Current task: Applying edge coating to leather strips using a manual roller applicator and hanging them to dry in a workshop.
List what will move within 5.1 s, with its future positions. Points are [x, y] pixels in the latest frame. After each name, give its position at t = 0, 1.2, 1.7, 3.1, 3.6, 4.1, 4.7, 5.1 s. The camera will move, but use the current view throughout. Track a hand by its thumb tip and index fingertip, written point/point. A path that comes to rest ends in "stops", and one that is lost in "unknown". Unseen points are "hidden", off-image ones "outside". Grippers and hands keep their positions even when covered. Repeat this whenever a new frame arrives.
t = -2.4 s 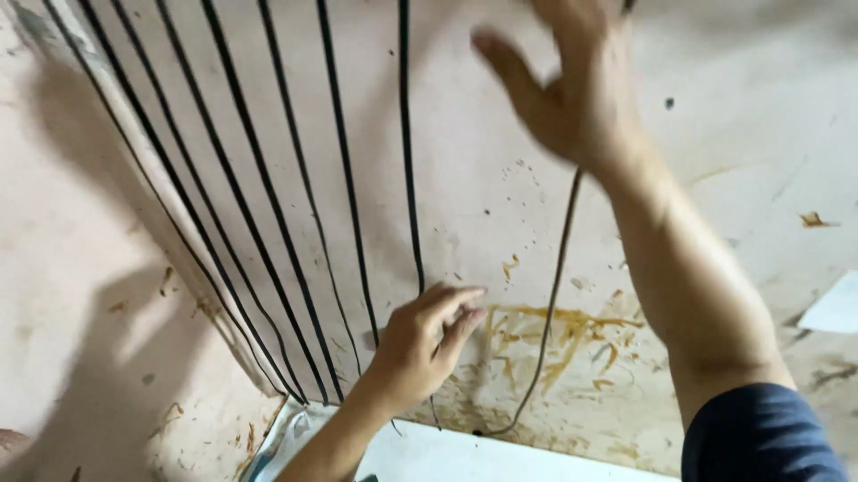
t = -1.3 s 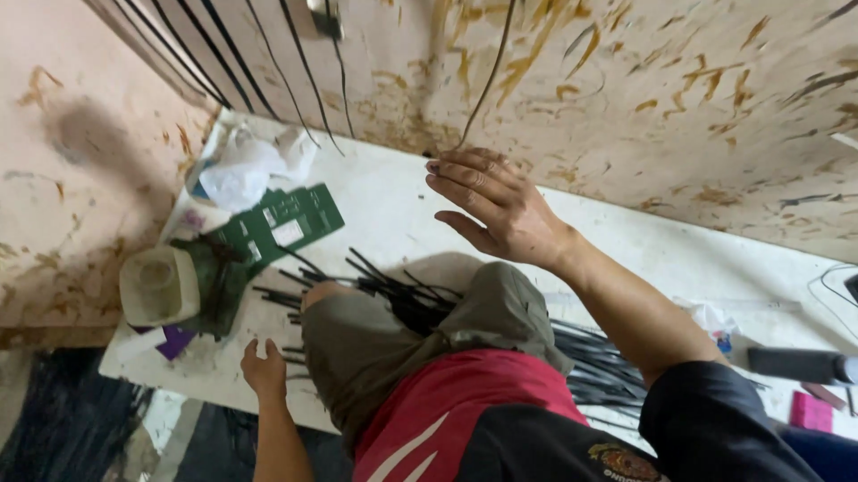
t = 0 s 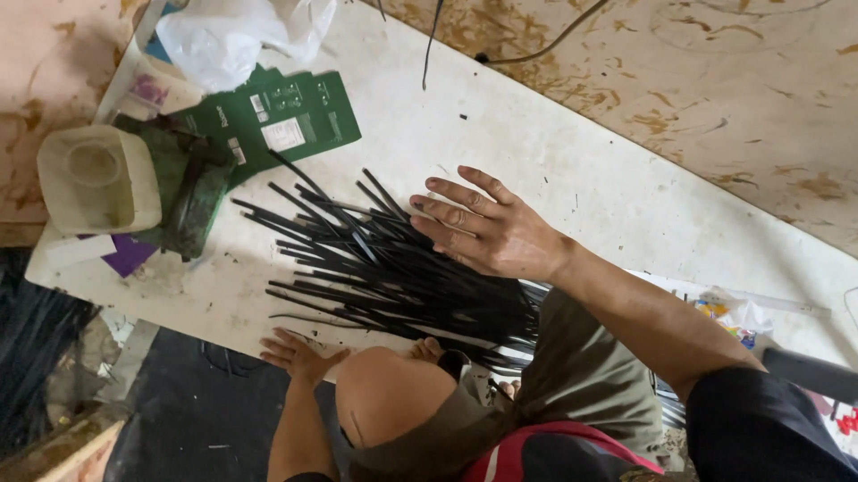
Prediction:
black leather strip: hidden hidden hidden hidden [495, 408] [538, 472] outside [613, 464]
left hand: [349, 348]/[273, 330] [350, 348]/[274, 328] [351, 362]/[284, 343] [436, 325]/[443, 326] [481, 405]/[486, 395] [518, 464]/[522, 458] [424, 462]/[424, 455] [500, 451]/[496, 409]
right hand: [430, 247]/[410, 224] [415, 245]/[396, 234] [438, 226]/[418, 218] [455, 412]/[454, 401] [506, 423]/[508, 416] outside/[558, 480] outside outside

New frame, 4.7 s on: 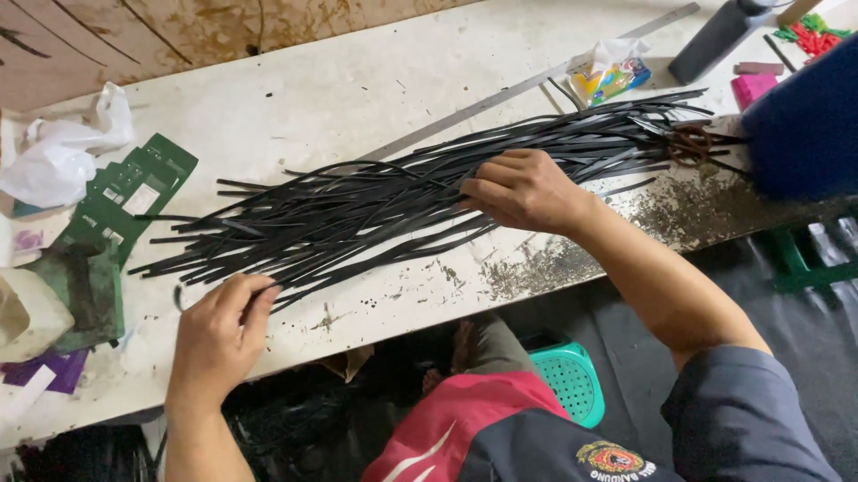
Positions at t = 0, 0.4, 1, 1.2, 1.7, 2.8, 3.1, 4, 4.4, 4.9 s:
black leather strip: [375, 241] [430, 163] [617, 89] [621, 86] [669, 52] outside outside outside outside outside
left hand: [274, 292]/[271, 286] [341, 237]/[324, 213] [562, 103]/[568, 112] [547, 106]/[548, 120] [640, 65]/[647, 56] [778, 83]/[772, 81] [807, 75]/[797, 71] outside [857, 60]/[857, 56] [709, 108]/[705, 98]
right hand: [459, 201]/[468, 191] [539, 151]/[551, 139] [676, 65]/[676, 61] [695, 59]/[695, 55] [694, 40]/[694, 41] outside outside outside outside outside

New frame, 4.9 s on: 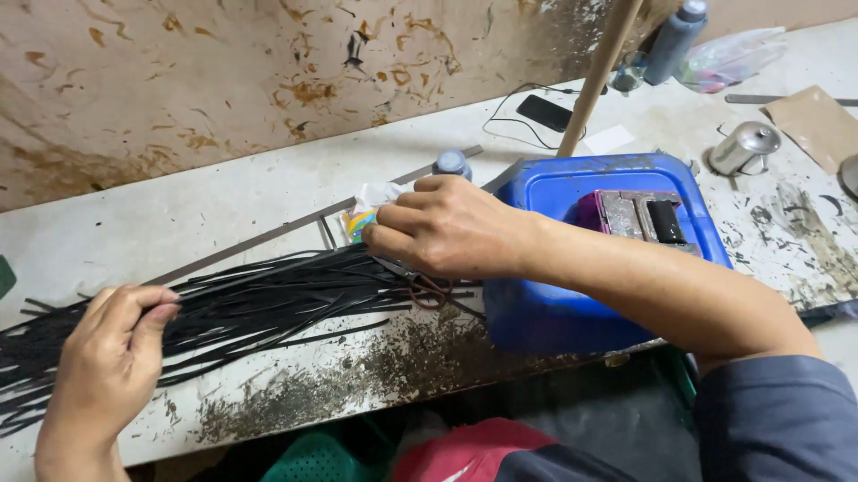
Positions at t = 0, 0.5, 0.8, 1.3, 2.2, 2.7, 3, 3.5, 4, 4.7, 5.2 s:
black leather strip: [265, 270] [309, 237] [366, 224] [581, 200] [634, 209] [607, 216] [627, 215] [626, 216] [628, 218] [653, 220] [659, 219]
left hand: [167, 308]/[171, 298] [143, 275]/[147, 274] [210, 250]/[215, 244] [587, 209]/[597, 190] [616, 202]/[614, 212] [578, 217]/[575, 225] [608, 219]/[613, 215] [607, 220]/[616, 217] [602, 224]/[613, 223] [621, 232]/[626, 229] [624, 231]/[635, 225]
right hand: [375, 234]/[382, 234] [472, 189]/[490, 191] [537, 193]/[535, 189] [610, 198]/[607, 189] [666, 206]/[660, 204] [655, 213]/[652, 212] [656, 211]/[653, 213] [655, 210]/[651, 214] [655, 216]/[654, 220] [696, 218]/[696, 218] [713, 220]/[711, 217]

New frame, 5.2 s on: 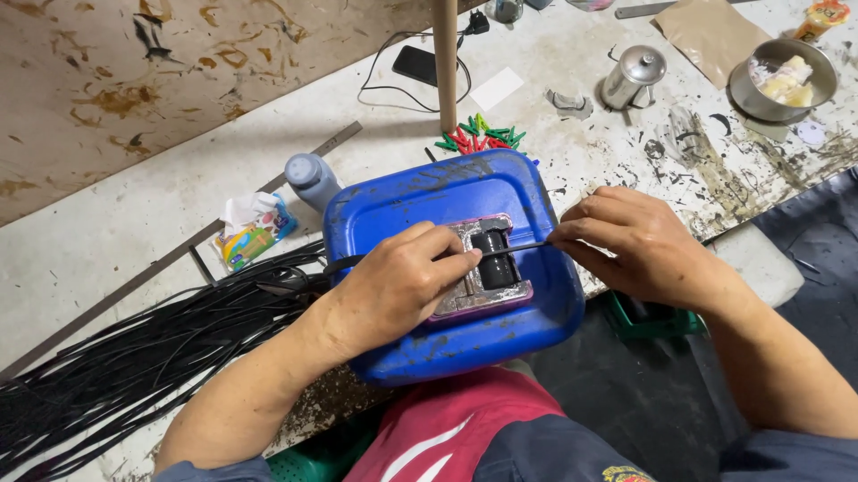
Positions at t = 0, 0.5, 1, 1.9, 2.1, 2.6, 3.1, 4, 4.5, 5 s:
black leather strip: [499, 250] [488, 253] [503, 252] [494, 255] [501, 255] [519, 249] [493, 253] [513, 253] [493, 256] [519, 254]
left hand: [464, 270]/[475, 261] [470, 269]/[471, 267] [472, 269]/[472, 269] [471, 268]/[469, 271] [472, 267]/[466, 272] [464, 269]/[473, 265] [472, 267]/[461, 276] stops
right hand: [554, 244]/[553, 240] [498, 247]/[505, 245] [528, 244]/[541, 243] [506, 247]/[515, 249] [521, 246]/[529, 248] [575, 238]/[580, 236] [502, 248]/[510, 247] [548, 249]/[552, 241] [503, 248]/[513, 246] [564, 245]/[570, 240]

